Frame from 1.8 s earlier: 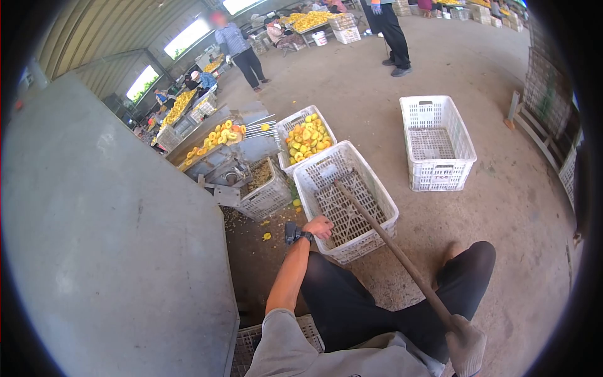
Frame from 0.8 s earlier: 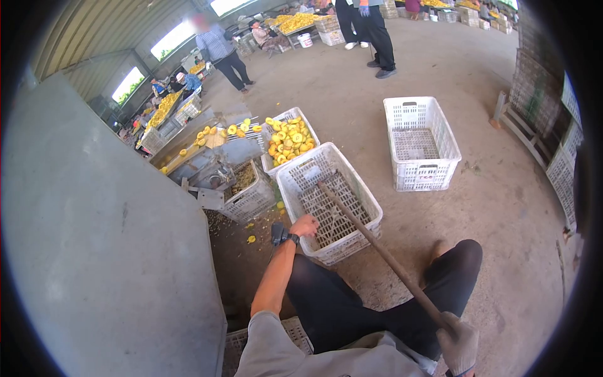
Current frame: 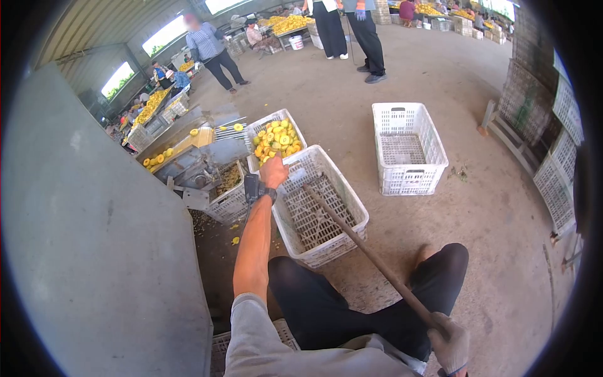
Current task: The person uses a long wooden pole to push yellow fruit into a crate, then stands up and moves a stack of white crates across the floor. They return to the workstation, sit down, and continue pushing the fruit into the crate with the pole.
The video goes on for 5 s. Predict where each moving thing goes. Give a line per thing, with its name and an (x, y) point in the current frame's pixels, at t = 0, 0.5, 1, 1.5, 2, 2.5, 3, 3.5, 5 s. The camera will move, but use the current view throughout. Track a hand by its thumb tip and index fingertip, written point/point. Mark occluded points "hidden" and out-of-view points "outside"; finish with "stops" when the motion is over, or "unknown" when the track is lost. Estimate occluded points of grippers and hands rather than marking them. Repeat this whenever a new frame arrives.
long wooden pole: (373, 256) (374, 256) (374, 257) (374, 258) (374, 251) (375, 254) (382, 255) (381, 253) (333, 183)
left hand: (288, 167)/(279, 157) (289, 176)/(274, 167) (293, 174)/(277, 165) (293, 157)/(276, 144) (302, 202)/(294, 196) (309, 223)/(304, 225) (314, 221)/(311, 220) (334, 237)/(337, 215) (344, 199)/(345, 186)
right hand: (435, 332)/(437, 316) (436, 331)/(437, 315) (435, 331)/(437, 315) (436, 333)/(439, 316) (437, 330)/(439, 314) (437, 332)/(440, 315) (436, 331)/(440, 313) (435, 334)/(441, 312) (384, 236)/(376, 215)

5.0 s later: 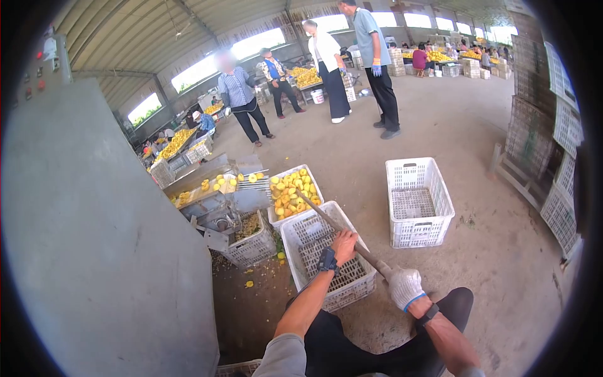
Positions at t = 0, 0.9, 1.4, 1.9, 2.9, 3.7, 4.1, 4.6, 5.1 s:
long wooden pole: (345, 236) (373, 244) (340, 234) (364, 254) (383, 303) (373, 295) (373, 293) stops
left hand: (355, 250)/(356, 239) (397, 260)/(396, 255) (354, 249)/(356, 242) (384, 275)/(384, 266) (389, 316)/(394, 309) (347, 274)/(342, 268) (342, 275)/(334, 272) (355, 282)/(350, 277) (353, 287)/(349, 280)
right hand: (387, 281)/(381, 262) (446, 292)/(442, 273) (384, 281)/(379, 265) (430, 307)/(430, 291) (430, 364)/(435, 347) (426, 362)/(433, 345) stops

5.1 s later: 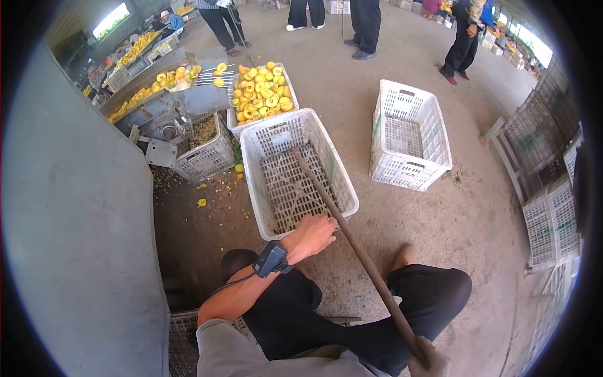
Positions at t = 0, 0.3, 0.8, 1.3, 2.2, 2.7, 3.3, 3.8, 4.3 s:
long wooden pole: (356, 247) (352, 239) (338, 162) (297, 99) (411, 169) (463, 204) (462, 218) (448, 230) (405, 244)
white plastic crate: (297, 174) (296, 171) (281, 131) (261, 94) stops
white plastic crate with green stripe: (409, 136) (409, 136) (409, 136) (409, 136) (409, 136) (409, 136) (409, 136) (400, 140) (327, 153)
left hand: (332, 238)/(327, 227) (332, 243)/(326, 234) (336, 248)/(340, 240) (339, 233)/(343, 225) (424, 198)/(425, 160) (461, 224)/(467, 209) (455, 227)/(462, 214) (436, 226)/(444, 212) (382, 241)/(387, 226)
right hand: (414, 358)/(422, 340) (412, 352)/(420, 333) (401, 224)/(405, 207) (328, 114)/(330, 111) (493, 282)/(493, 256) (488, 352)/(504, 324) (471, 355)/(489, 331) (491, 337)/(503, 309) (476, 314)/(479, 288)

